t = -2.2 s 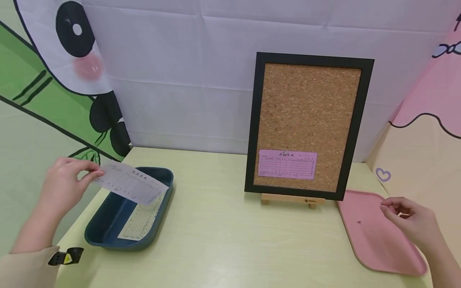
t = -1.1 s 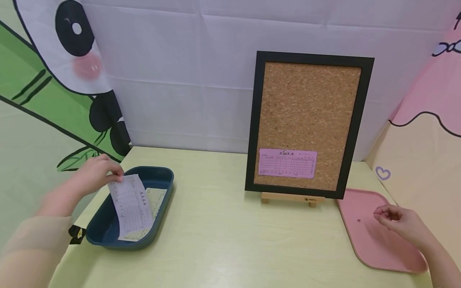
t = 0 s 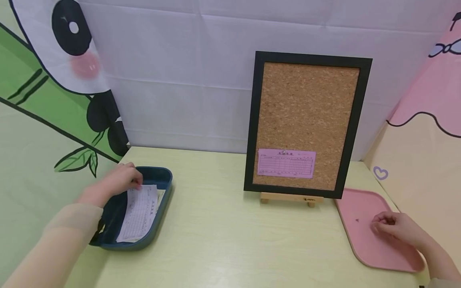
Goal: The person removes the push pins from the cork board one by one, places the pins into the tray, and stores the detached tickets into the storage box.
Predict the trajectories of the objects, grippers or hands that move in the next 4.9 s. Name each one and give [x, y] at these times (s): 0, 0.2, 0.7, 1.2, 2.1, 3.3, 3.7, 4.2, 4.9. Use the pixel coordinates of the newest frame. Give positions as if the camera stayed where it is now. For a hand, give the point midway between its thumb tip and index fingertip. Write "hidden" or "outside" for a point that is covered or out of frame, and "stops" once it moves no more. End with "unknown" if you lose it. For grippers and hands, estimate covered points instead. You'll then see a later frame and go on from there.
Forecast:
left hand: [136, 187] [139, 189] [142, 190] [142, 191] [148, 170] [169, 158] [183, 160] [209, 169] [233, 174]
right hand: [365, 222] [362, 222] [359, 222] [361, 219] [373, 198] [363, 175] [353, 173] [331, 173] [307, 168]

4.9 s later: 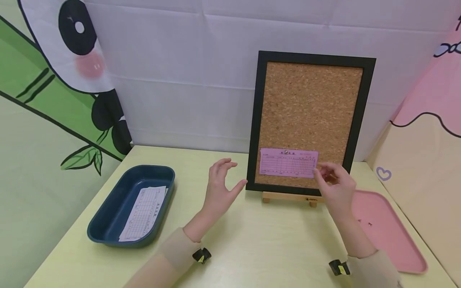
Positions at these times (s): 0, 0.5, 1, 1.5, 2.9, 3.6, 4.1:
left hand: [235, 173] [246, 171] [254, 166] [257, 164] stops
right hand: [309, 168] [293, 163] [284, 156] [280, 154] stops

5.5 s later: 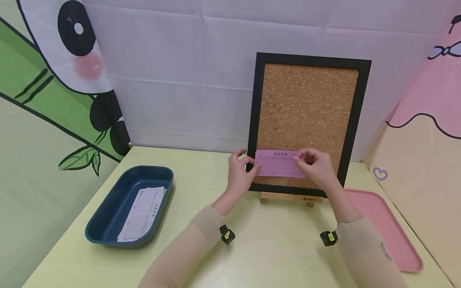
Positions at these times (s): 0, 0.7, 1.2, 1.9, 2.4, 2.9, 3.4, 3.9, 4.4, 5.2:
pink paper ticket: [281, 163] [274, 164] [266, 162] [250, 168] [234, 169] [206, 170] [180, 173] [155, 173] [139, 174] [129, 189]
small push pin: [294, 158] [312, 158] [326, 162] [352, 170] [369, 176] [376, 187] [378, 196] [375, 200] [374, 204] [374, 211]
left hand: [251, 165] [246, 165] [239, 164] [218, 167] [200, 165] [170, 164] [145, 165] [122, 162] [108, 160] [109, 170]
right hand: [289, 159] [306, 160] [321, 165] [347, 174] [364, 181] [371, 191] [370, 198] [368, 202] [368, 206] [368, 212]

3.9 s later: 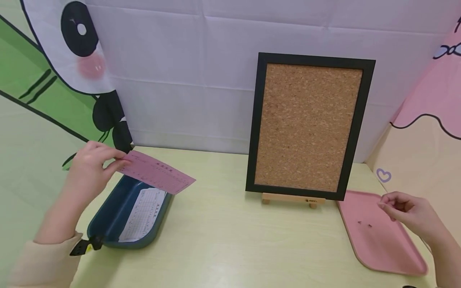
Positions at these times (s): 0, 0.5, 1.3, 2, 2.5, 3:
pink paper ticket: [156, 173] [139, 174] [130, 189] [141, 199] [143, 210] [144, 214]
small push pin: [379, 202] [378, 207] [378, 214] [373, 215] [371, 221] [369, 225]
left hand: [123, 162] [109, 160] [110, 170] [127, 179] [138, 185] [143, 189]
right hand: [372, 205] [371, 209] [372, 214] [366, 215] [364, 220] [362, 224]

